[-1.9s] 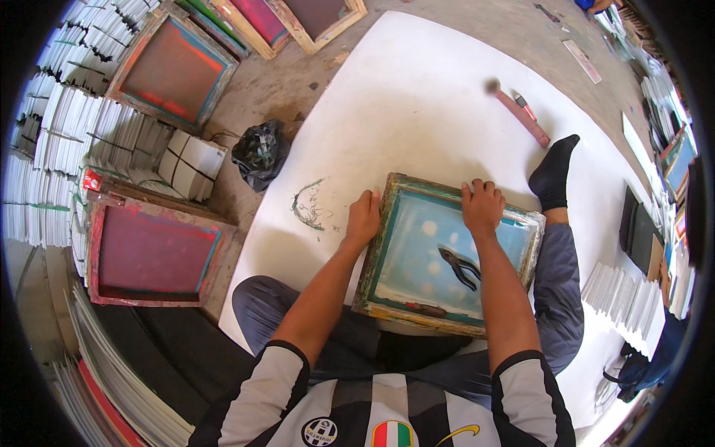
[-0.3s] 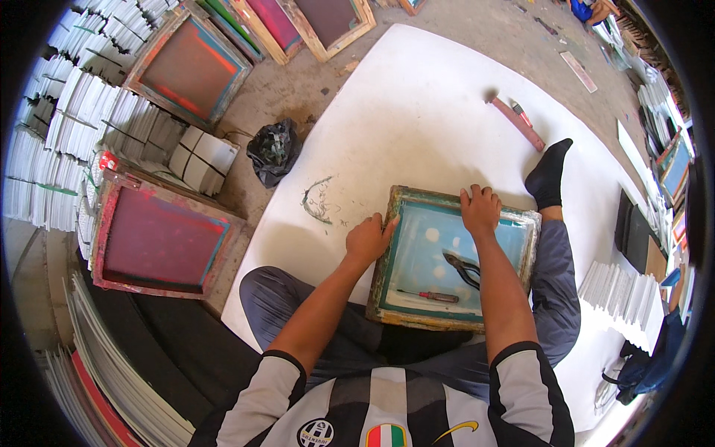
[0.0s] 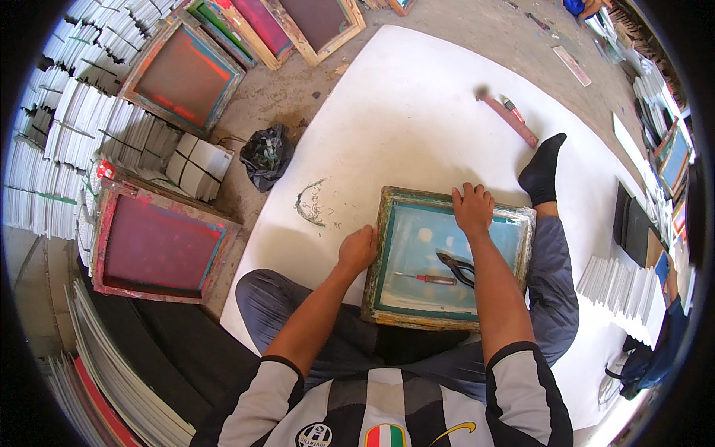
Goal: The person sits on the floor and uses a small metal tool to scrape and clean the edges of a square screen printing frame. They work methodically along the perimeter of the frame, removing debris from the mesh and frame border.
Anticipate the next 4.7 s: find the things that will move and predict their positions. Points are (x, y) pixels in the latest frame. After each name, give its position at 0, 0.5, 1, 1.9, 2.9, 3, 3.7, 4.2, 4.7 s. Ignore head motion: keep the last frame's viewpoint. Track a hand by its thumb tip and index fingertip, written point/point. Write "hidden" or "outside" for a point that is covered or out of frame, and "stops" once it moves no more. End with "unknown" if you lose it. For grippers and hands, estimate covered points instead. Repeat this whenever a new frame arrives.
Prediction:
wooden screen printing frame with blue mesh: (449, 259) (446, 261) (447, 268) (431, 248) (431, 248) (431, 248) (431, 248) (442, 256) (441, 252)
small screwdriver with red and black handle: (429, 278) (429, 278) (429, 278) (429, 278) hidden hidden (400, 262) (418, 240) (394, 201)
curved strip of green mesh scrap: (298, 202) (298, 202) (298, 202) (298, 202) (257, 144) (260, 153) hidden hidden hidden
left hand: (376, 231)/(369, 238) (367, 225)/(372, 236) (352, 246)/(352, 263) (269, 156)/(263, 153) (266, 170)/(278, 168) (265, 170)/(278, 169) (339, 198)/(333, 207) (388, 201)/(380, 188) (396, 249)/(391, 229)
right hand: (455, 190)/(467, 188) (444, 198)/(458, 187) (380, 243)/(385, 234) (332, 230)/(334, 220) (262, 147)/(264, 143) (268, 152)/(270, 147) (426, 261)/(431, 248) (429, 255)/(434, 247) (413, 221)/(413, 209)

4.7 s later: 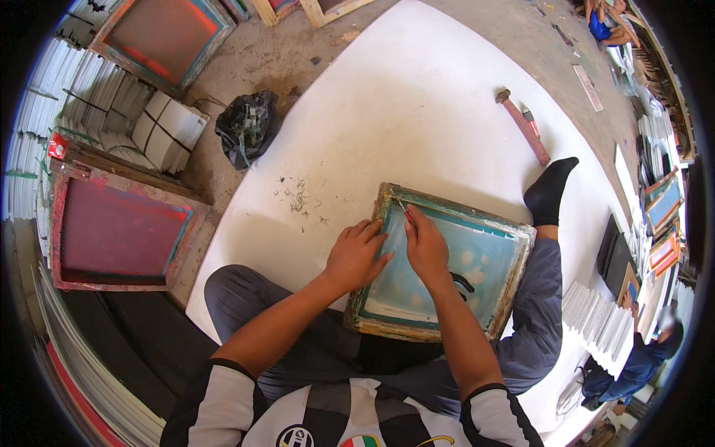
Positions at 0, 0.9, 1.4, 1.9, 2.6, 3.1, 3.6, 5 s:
wooden screen printing frame with blue mesh: (438, 266) (425, 256) (432, 266) (429, 264) (432, 274) (436, 271) (438, 277) (422, 260)
small screwdriver with red and black handle: (408, 217) (403, 203) (418, 206) (410, 198) (407, 203) (409, 198) (404, 198) (397, 196)
left hand: (386, 252)/(383, 229) (388, 222)/(383, 211) (397, 241)/(383, 201) (398, 243)/(381, 204) (382, 242)/(373, 204) (381, 239)/(372, 198) (384, 231)/(367, 196) (391, 237)/(376, 205)
right hand: (409, 224)/(411, 210) (411, 227)/(406, 203) (426, 227)/(425, 210) (423, 209)/(422, 194) (417, 218)/(415, 199) (414, 211)/(414, 192) (404, 221)/(408, 199) (410, 219)/(405, 200)

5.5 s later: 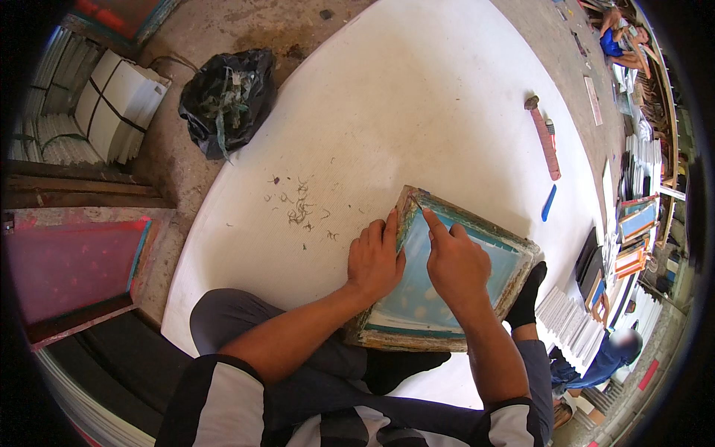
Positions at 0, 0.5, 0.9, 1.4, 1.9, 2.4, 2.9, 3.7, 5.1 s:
small screwdriver with red and black handle: (423, 210) (423, 210) (423, 210) (425, 211) (424, 220) (424, 218) (422, 213) (429, 227) (429, 220)

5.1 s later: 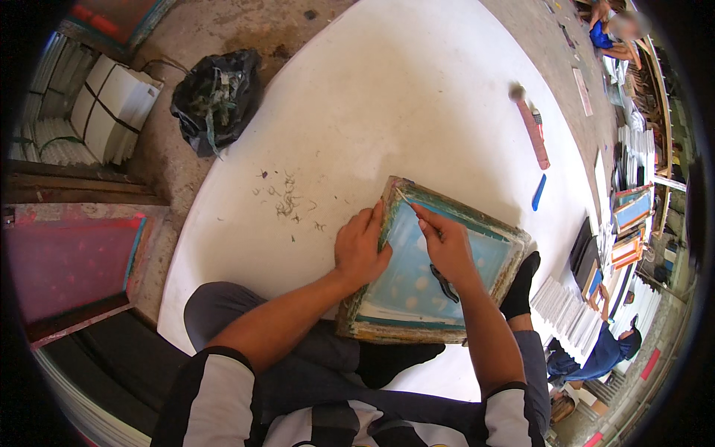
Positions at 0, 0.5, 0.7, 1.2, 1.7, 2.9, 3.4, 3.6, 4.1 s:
small screwdriver with red and black handle: (416, 210) (438, 202) (427, 212) (389, 227) (414, 213) (418, 214) (422, 202) (414, 197) (414, 199)
left hand: (385, 245)/(378, 200) (385, 244)/(377, 201) (386, 243)/(377, 202) (368, 194)/(365, 197) (363, 203)/(342, 201) (393, 232)/(374, 203) (395, 236)/(373, 202) stops
right hand: (420, 219)/(416, 201) (443, 201)/(432, 193) (430, 220)/(425, 203) (394, 242)/(391, 220) (421, 233)/(418, 213) (420, 221)/(415, 206) (430, 215)/(425, 199) (425, 216)/(419, 199) (424, 217)/(419, 201)

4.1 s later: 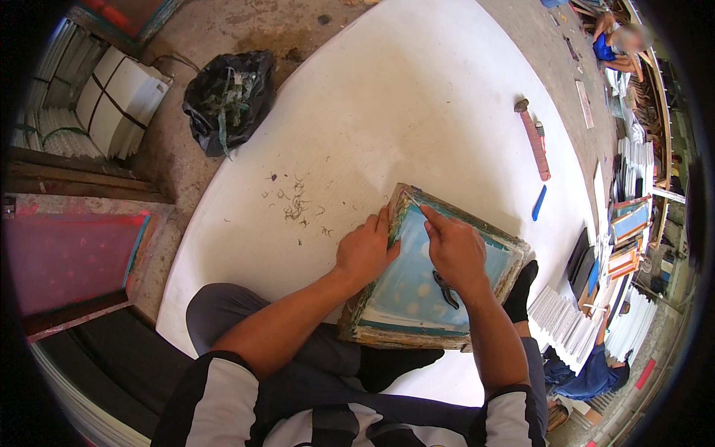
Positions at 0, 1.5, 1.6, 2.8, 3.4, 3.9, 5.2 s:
small screwdriver with red and black handle: (420, 207) (436, 207) (433, 205) (422, 213) (419, 217) (424, 219) (432, 207)
right hand: (429, 225)/(425, 208) (435, 211)/(429, 195) (430, 211)/(427, 197) (426, 222)/(427, 215) (421, 226)/(422, 217) (424, 222)/(425, 218) (431, 213)/(438, 205)

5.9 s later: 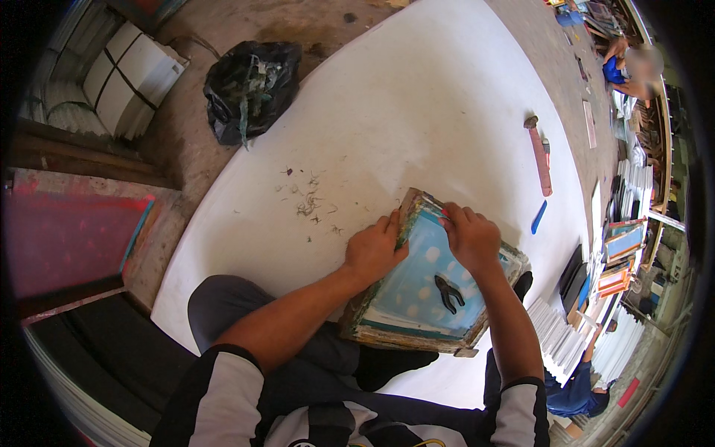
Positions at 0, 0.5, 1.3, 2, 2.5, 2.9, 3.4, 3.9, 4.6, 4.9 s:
small screwdriver with red and black handle: (444, 213) (437, 208) (430, 207) (430, 206) (428, 206) (430, 207) (428, 208) (426, 207) (433, 211) (436, 227)
right hand: (447, 219)/(449, 208) (446, 224)/(442, 207) (448, 236)/(439, 208) (445, 229)/(436, 202) (441, 231)/(436, 208) (443, 231)/(436, 209) (436, 225)/(434, 205) (435, 234)/(432, 211) (435, 222)/(431, 205) (439, 222)/(431, 209)

